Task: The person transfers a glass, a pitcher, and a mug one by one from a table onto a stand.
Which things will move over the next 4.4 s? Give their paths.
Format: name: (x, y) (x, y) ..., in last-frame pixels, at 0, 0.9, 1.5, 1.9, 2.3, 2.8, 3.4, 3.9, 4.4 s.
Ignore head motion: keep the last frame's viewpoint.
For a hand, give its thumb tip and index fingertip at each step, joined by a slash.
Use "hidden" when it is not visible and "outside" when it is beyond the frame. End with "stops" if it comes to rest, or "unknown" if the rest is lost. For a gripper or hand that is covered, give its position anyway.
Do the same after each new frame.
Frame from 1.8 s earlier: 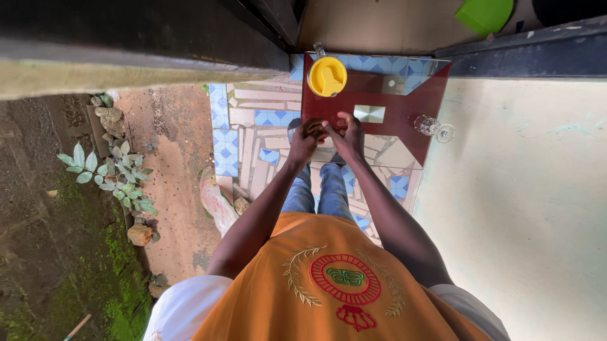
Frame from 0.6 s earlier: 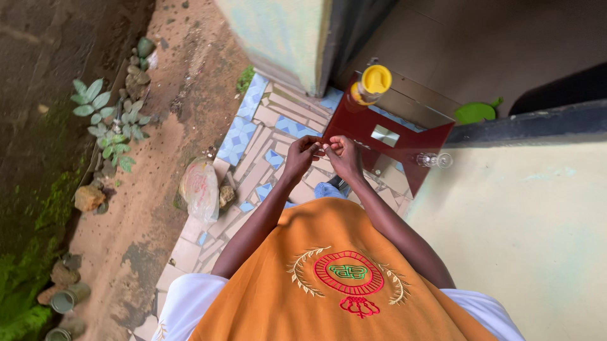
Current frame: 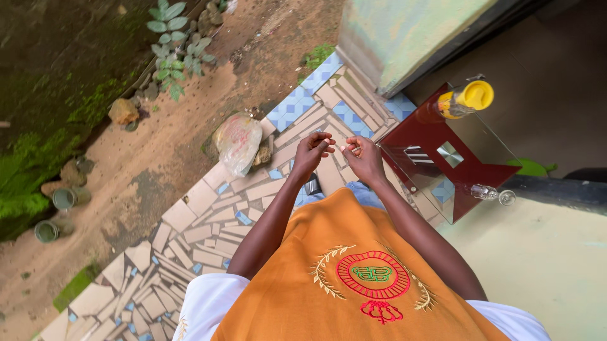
left hand: (327, 140)/(330, 136) (329, 187)/(328, 182) (316, 215)/(316, 211) (288, 254)/(288, 247) (263, 291)/(264, 283) outside outside outside outside
right hand: (342, 149)/(349, 143) (342, 185)/(342, 177) (320, 207)/(318, 198) (297, 247)/(295, 237) (276, 286)/(272, 276) outside/(244, 335) outside outside outside

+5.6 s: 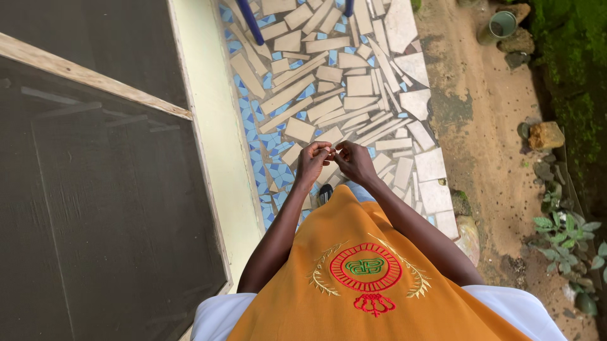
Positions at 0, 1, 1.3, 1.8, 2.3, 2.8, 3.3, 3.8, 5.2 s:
left hand: (328, 147)/(331, 145) (350, 78)/(352, 77) (354, 67)/(357, 67) (350, 31)/(353, 33) outside outside outside outside outside
right hand: (335, 154)/(339, 149) (356, 78)/(360, 75) (366, 75)/(369, 72) (359, 42)/(363, 39) outside outside outside outside outside

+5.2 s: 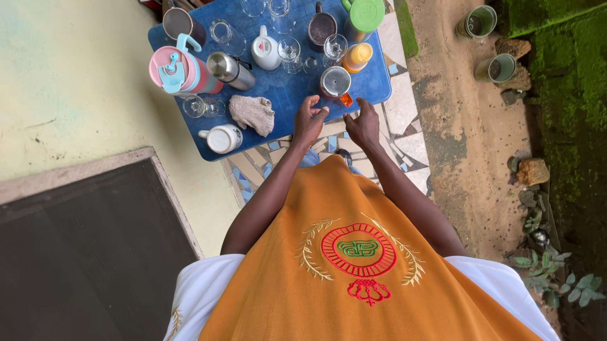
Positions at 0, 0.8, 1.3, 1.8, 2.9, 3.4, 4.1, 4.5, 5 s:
orange mug with steel base: (335, 83) (335, 89) (330, 108) (340, 129) (404, 235) (421, 250) (413, 303) (392, 337) outside
left hand: (327, 107)/(319, 96) (308, 116)/(304, 108) (308, 114)/(303, 109) (332, 129)/(329, 112) (406, 246)/(411, 218) (424, 256)/(434, 233) (420, 313)/(428, 292) outside/(406, 329) outside
right hand: (345, 114)/(358, 98) (336, 107)/(343, 104) (334, 128)/(338, 123) (349, 152)/(353, 146) (403, 256)/(410, 252) (416, 272)/(421, 271) (401, 319)/(404, 319) outside outside

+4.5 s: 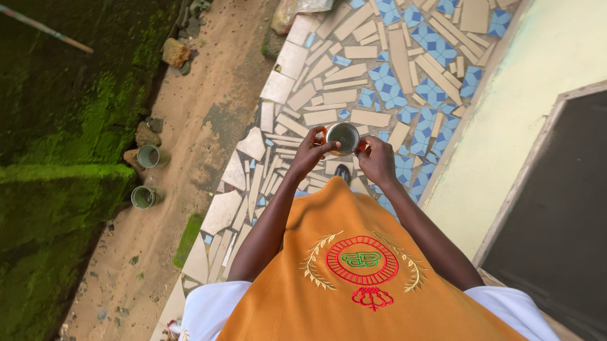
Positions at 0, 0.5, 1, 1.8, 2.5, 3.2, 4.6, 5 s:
orange mug with steel base: (340, 139) (383, 127) (395, 89) (369, 17) outside outside outside outside
left hand: (337, 146)/(324, 130) (381, 131)/(365, 114) (391, 90)/(379, 79) (362, 15)/(354, 17) outside outside outside outside
right hand: (357, 151)/(358, 144) (396, 141)/(398, 137) (406, 107)/(408, 103) (379, 29)/(383, 27) outside outside outside outside

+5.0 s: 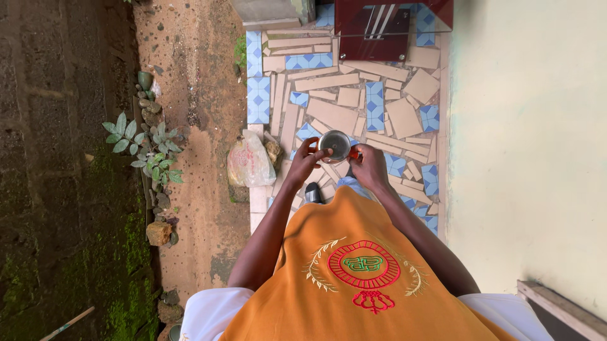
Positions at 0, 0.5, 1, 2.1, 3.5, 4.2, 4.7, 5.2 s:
orange mug with steel base: (334, 147) (387, 114) (405, 103) (385, 12) outside outside outside outside
left hand: (328, 152)/(318, 138) (383, 122)/(363, 109) (400, 108)/(378, 96) (376, 22)/(362, 21) outside outside (356, 1)/(348, 9) (359, 3)/(351, 5)
right hand: (349, 159)/(348, 154) (398, 129)/(399, 123) (412, 119)/(415, 114) (393, 35)/(397, 33) outside outside outside (367, 1)/outside

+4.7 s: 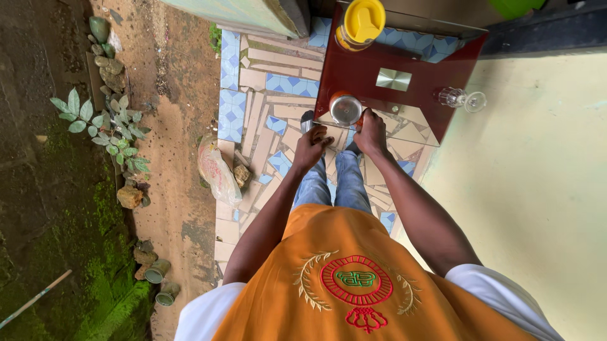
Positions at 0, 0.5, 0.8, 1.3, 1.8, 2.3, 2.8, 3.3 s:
orange mug with steel base: (345, 109) (344, 80) (345, 72) stops
left hand: (330, 139)/(324, 130) (335, 134)/(329, 123) (335, 135)/(329, 123) (337, 131)/(332, 122) (338, 132)/(334, 122) (338, 128)/(337, 116) (328, 125)/(329, 113) (330, 137)/(328, 128)
right hand: (357, 127)/(363, 117) (356, 98)/(359, 92) (352, 90)/(358, 85) (352, 88)/(357, 84) (359, 98)/(365, 85) (344, 139)/(351, 125) (354, 139)/(354, 131) (366, 138)/(366, 132)

